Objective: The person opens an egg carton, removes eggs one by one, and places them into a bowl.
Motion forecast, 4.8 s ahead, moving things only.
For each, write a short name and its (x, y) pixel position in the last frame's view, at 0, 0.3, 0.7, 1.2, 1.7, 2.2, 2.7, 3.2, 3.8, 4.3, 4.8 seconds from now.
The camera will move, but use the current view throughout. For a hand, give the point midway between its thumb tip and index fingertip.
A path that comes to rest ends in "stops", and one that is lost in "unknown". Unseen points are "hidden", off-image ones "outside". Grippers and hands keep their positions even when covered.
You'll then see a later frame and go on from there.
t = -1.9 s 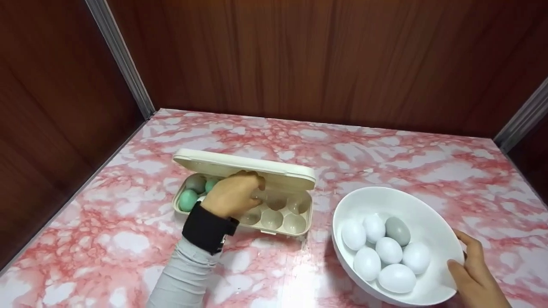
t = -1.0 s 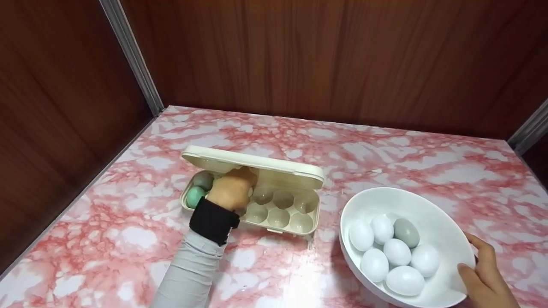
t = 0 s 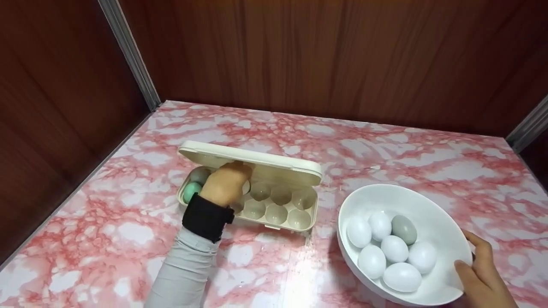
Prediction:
white egg: (243, 186) (244, 186) (249, 188) (257, 193) (273, 203) (287, 208) (295, 211) (305, 210) (328, 206) (368, 215) (393, 229)
left hand: (247, 184) (247, 183) (253, 185) (259, 193) (277, 201) (290, 209) (301, 212) (310, 211) (331, 207) (368, 214) (396, 226)

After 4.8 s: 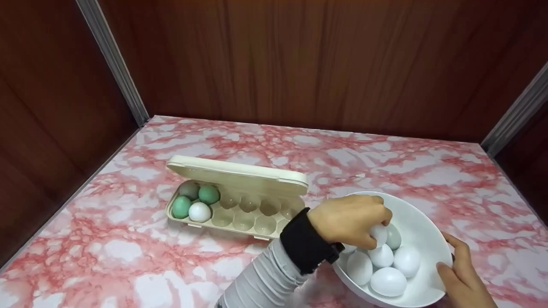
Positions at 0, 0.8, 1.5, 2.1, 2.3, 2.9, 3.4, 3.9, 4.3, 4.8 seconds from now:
white egg: (377, 234) (375, 244) (375, 252) (372, 248) stops
left hand: (379, 231) (375, 240) (381, 245) (375, 226) (361, 217) (302, 208) (253, 195) (213, 200) (204, 205) (207, 209)

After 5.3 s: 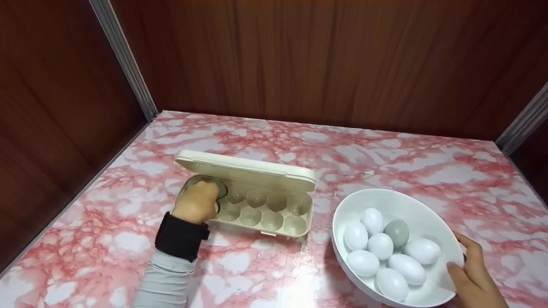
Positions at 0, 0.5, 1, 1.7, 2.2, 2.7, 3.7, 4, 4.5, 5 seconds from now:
white egg: (211, 207) (212, 206) (213, 203) (225, 204) (235, 207) (252, 213) (298, 212) (318, 210) (354, 214) (393, 243)
left hand: (217, 204) (214, 206) (215, 204) (230, 205) (236, 211) (255, 215) (303, 212) (320, 213) (355, 217) (394, 243)

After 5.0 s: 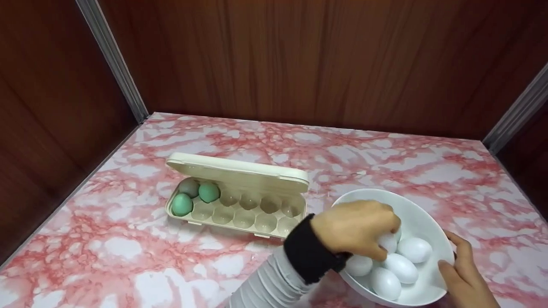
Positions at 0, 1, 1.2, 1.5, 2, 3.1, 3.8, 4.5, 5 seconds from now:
white egg: (385, 243) (383, 258) (383, 259) (384, 261) hidden (379, 258) stops
left hand: (386, 242) (386, 251) (386, 253) (387, 254) (391, 254) (362, 218) (288, 209) (232, 194) (219, 187)

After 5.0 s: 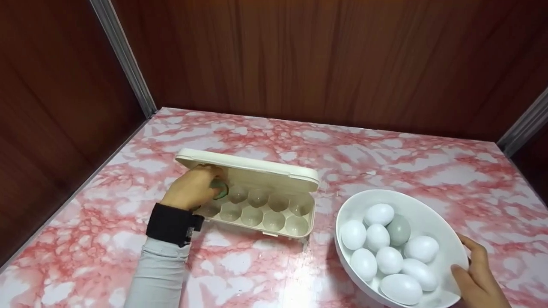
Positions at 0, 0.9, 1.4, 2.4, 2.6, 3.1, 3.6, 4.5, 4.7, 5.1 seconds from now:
green egg: (218, 187) (220, 189) (220, 188) (225, 189) (228, 191) (238, 194) (259, 202) (297, 205) (309, 204) (342, 202)
left hand: (228, 184) (226, 188) (224, 190) (227, 193) (230, 192) (242, 195) (264, 203) (304, 203) (313, 204) (349, 204)

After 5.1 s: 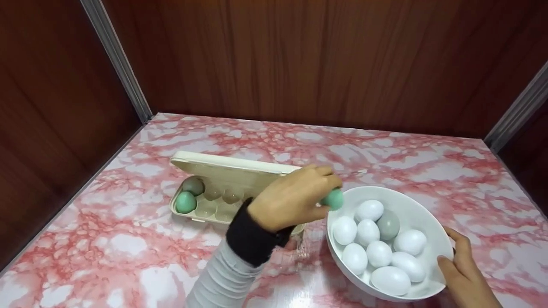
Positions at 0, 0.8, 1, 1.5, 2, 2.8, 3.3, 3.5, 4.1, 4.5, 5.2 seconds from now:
green egg: (332, 198) (399, 228) (400, 234) (395, 238) stops
left hand: (338, 199) (399, 225) (399, 231) (393, 234) (390, 222) (323, 205) (278, 199) (257, 197) (201, 197) (194, 198) (192, 201)

